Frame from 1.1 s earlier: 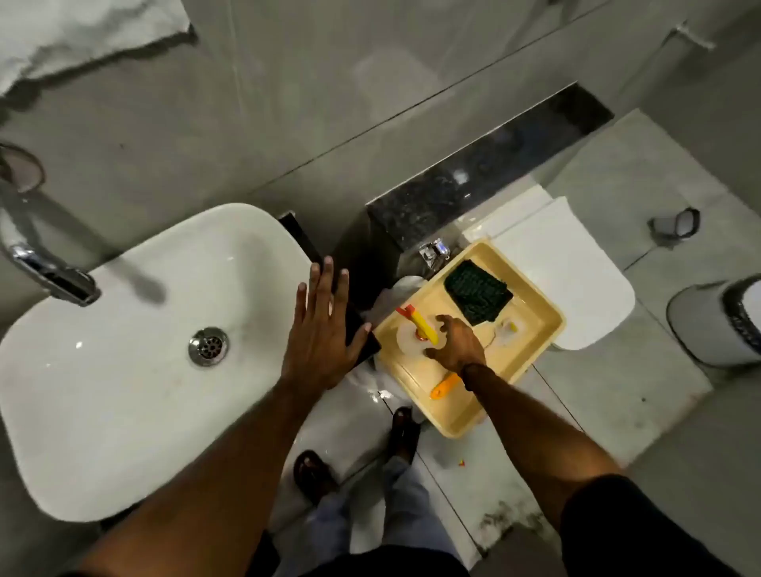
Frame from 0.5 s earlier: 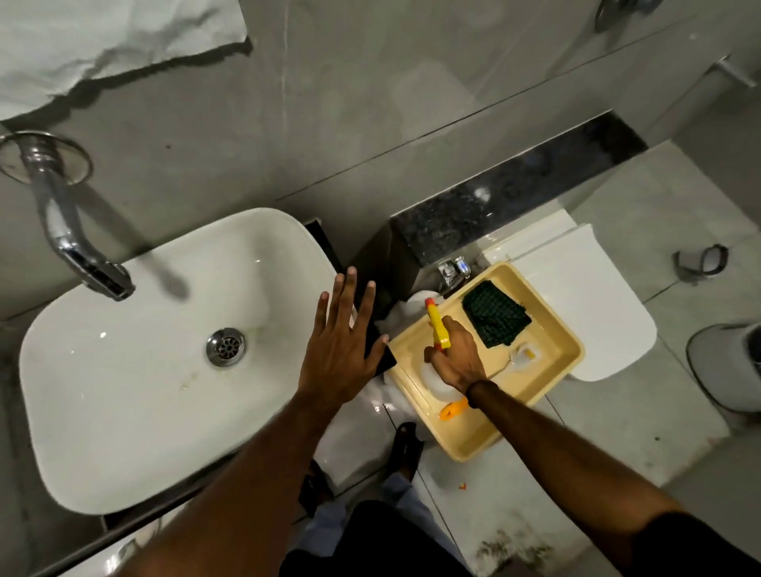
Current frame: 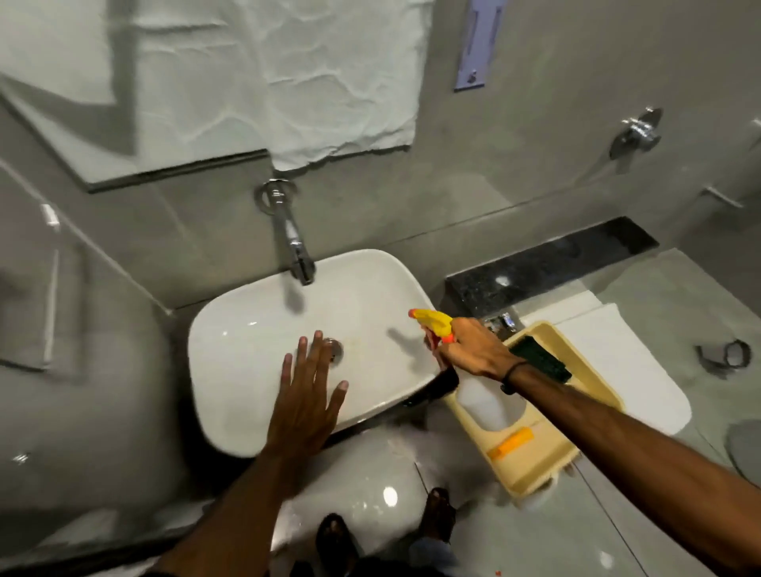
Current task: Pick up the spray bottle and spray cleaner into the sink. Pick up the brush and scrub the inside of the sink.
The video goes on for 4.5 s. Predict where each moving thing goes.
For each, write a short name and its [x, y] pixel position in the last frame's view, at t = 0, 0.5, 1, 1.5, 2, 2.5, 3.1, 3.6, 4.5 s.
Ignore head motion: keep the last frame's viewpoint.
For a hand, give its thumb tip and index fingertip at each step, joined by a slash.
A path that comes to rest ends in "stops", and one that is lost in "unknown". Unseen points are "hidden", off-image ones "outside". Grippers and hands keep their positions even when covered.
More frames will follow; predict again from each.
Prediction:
spray bottle with yellow trigger head: [474, 378] [390, 400] [408, 396] [446, 381] [501, 366] [501, 372] [496, 389] stops
scrub brush with orange handle: [535, 427] [535, 427] [535, 427] [535, 427] [535, 427] [535, 427] [535, 429] [571, 412] [333, 362]
left hand: [339, 384]/[323, 346] [277, 398]/[247, 361] [278, 399]/[247, 360] [285, 397]/[258, 358] [415, 368]/[397, 328] [471, 344]/[454, 310] [472, 342]/[453, 309] [472, 343]/[458, 307] [271, 387]/[250, 352]
right hand: [441, 347]/[417, 328] [352, 392]/[355, 402] [364, 383]/[368, 393] [399, 350]/[403, 367] [491, 346]/[485, 300] [495, 361]/[492, 353] [522, 416]/[539, 437] [550, 419]/[552, 427] [334, 372]/[335, 366]

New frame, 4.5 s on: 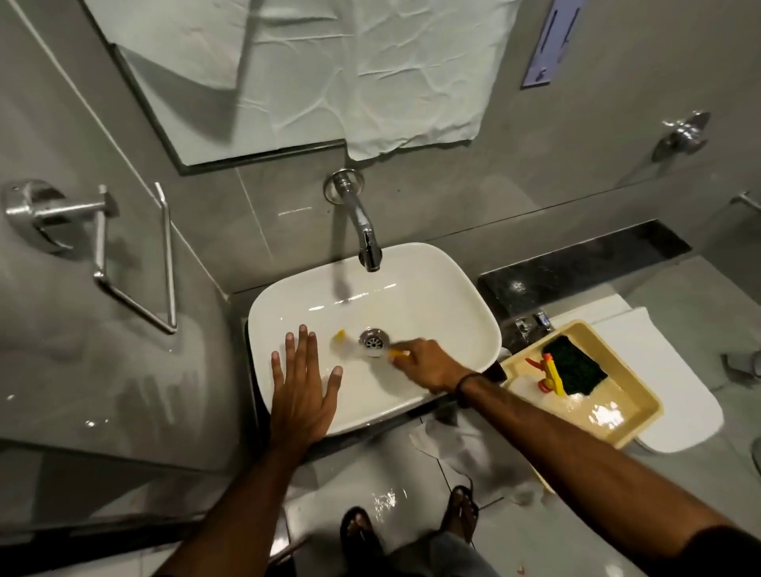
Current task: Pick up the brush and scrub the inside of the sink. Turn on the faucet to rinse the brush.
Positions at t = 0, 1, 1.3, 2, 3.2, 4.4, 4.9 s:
scrub brush with orange handle: [383, 351] [398, 346] [410, 343] [356, 336] [416, 344] [423, 354] [428, 364]
left hand: [335, 370]/[311, 336] [333, 366]/[307, 333] [332, 365]/[307, 332] [330, 366]/[305, 335] [384, 251]/[365, 258] [370, 254]/[353, 239] [373, 260]/[370, 248]
right hand: [394, 358]/[391, 353] [400, 356]/[399, 346] [419, 343]/[417, 342] [363, 345]/[361, 342] [429, 342]/[422, 350] [439, 361]/[436, 371] [447, 367]/[434, 375]

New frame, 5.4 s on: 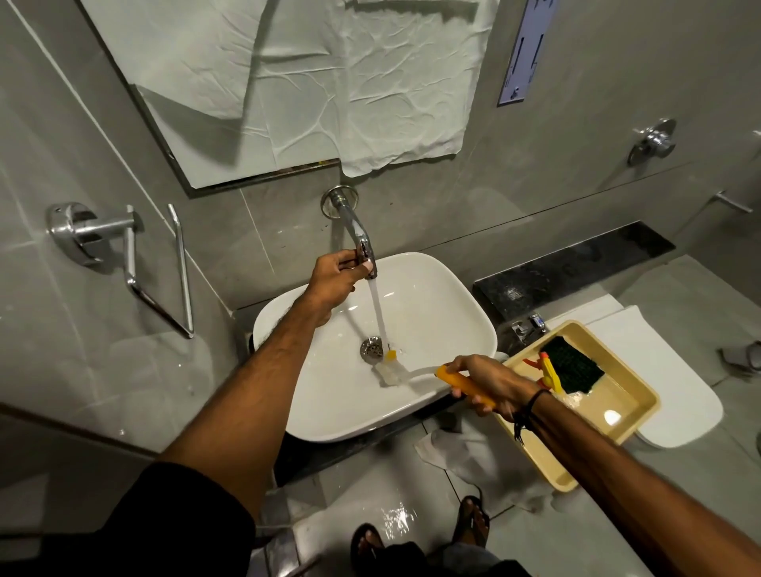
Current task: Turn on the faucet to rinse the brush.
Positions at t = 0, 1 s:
left hand: [370, 264]/[366, 254] [372, 259]/[349, 262]
right hand: [452, 367]/[446, 376] [458, 384]/[452, 395]

